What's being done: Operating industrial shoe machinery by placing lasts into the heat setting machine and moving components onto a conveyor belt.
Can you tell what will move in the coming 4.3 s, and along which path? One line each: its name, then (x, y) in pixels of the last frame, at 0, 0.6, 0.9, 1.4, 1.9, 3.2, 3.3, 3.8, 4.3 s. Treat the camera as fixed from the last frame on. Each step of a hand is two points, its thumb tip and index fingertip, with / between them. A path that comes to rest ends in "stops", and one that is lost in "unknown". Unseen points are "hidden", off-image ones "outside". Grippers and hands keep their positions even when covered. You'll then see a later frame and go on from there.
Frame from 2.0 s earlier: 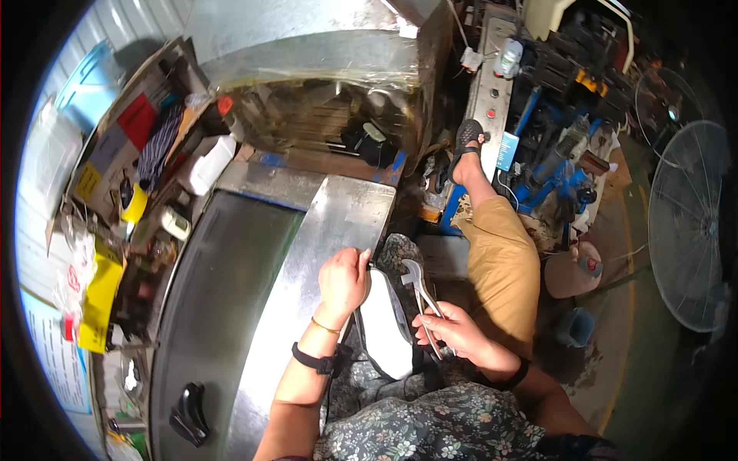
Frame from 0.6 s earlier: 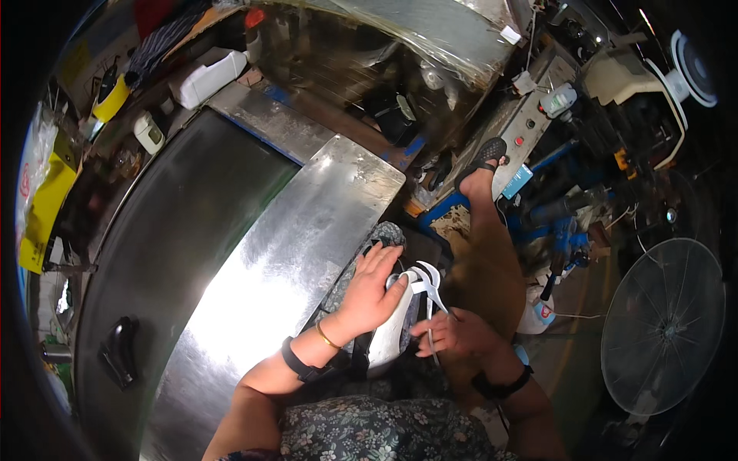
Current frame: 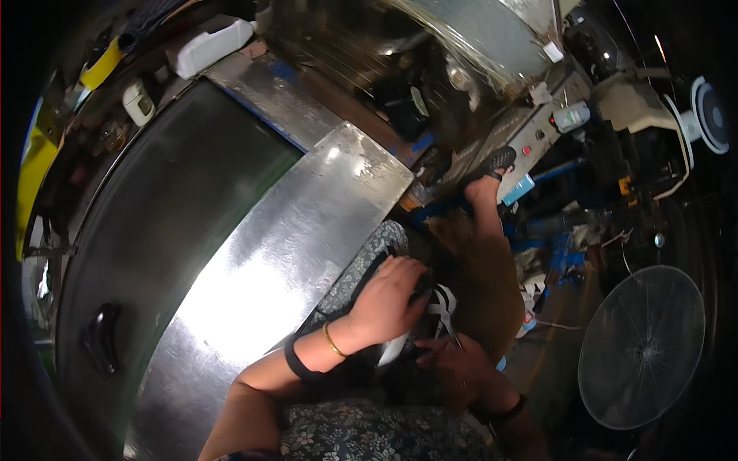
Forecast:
metal lasting pliers: (444, 313) (425, 310) (435, 297) (341, 191) stops
black boot on last with white insole: (394, 328) (388, 330) (368, 328) (366, 317) (370, 332) (367, 321) (370, 320) (379, 332) (383, 325)
left hand: (423, 299)/(426, 269) (404, 300)/(410, 267) (378, 296)/(379, 264) (367, 280)/(367, 249) (379, 302)/(376, 261) (350, 314)/(346, 286) (350, 302)/(356, 279) (390, 279)/(395, 266) (397, 274)/(402, 263)
right hand: (440, 344)/(431, 348) (410, 338)/(407, 340) (447, 332)/(440, 332) (381, 264)/(382, 239) (387, 297)/(367, 286) (375, 316)/(401, 292) (378, 314)/(401, 288) (411, 273)/(390, 257) (404, 280)/(396, 257)

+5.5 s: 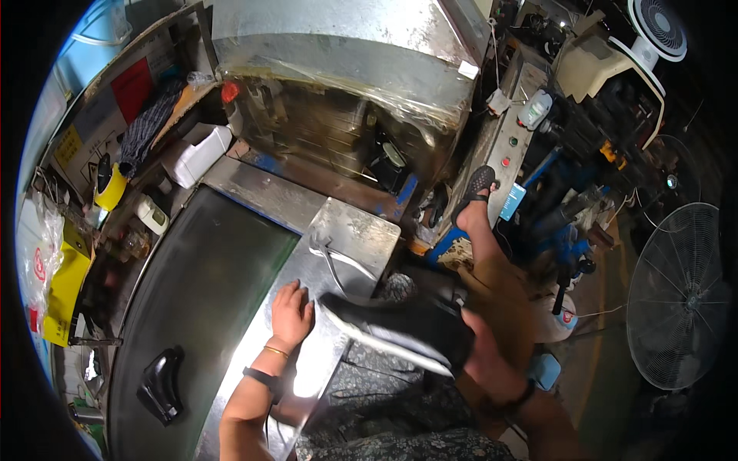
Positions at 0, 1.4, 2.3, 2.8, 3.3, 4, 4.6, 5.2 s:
black boot on last with white insole: (401, 331) (319, 160) stops
black boot on last with white insole: (161, 386) (165, 368) (179, 380) (181, 376) (401, 368) (396, 375) (402, 364) (403, 366)
left hand: (309, 305)/(305, 291) (179, 356)/(157, 347) (197, 370)/(184, 358) (183, 381)/(182, 372) (382, 402)/(350, 339) (415, 329)/(396, 298) (388, 319)/(380, 291) (396, 329)/(385, 304)
right hand: (457, 319)/(438, 314) (343, 400)/(337, 396) (331, 401)/(323, 396) (337, 397)/(325, 391) (401, 311)/(398, 284) (413, 316)/(403, 299) (431, 333)/(420, 336) (416, 355)/(409, 345)

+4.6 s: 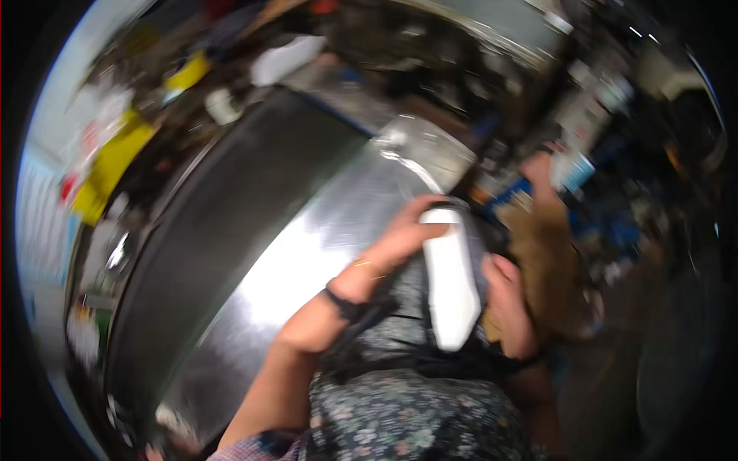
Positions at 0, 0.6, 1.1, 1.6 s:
black boot on last with white insole: (452, 277) (446, 287) (432, 272) (435, 280)
left hand: (450, 229)/(448, 202) (453, 245)/(448, 219) (430, 241)/(416, 219) (428, 201)/(451, 211)
right hand: (485, 260)/(473, 261) (463, 280)/(457, 273) (445, 266)/(455, 250) (448, 285)/(464, 259)

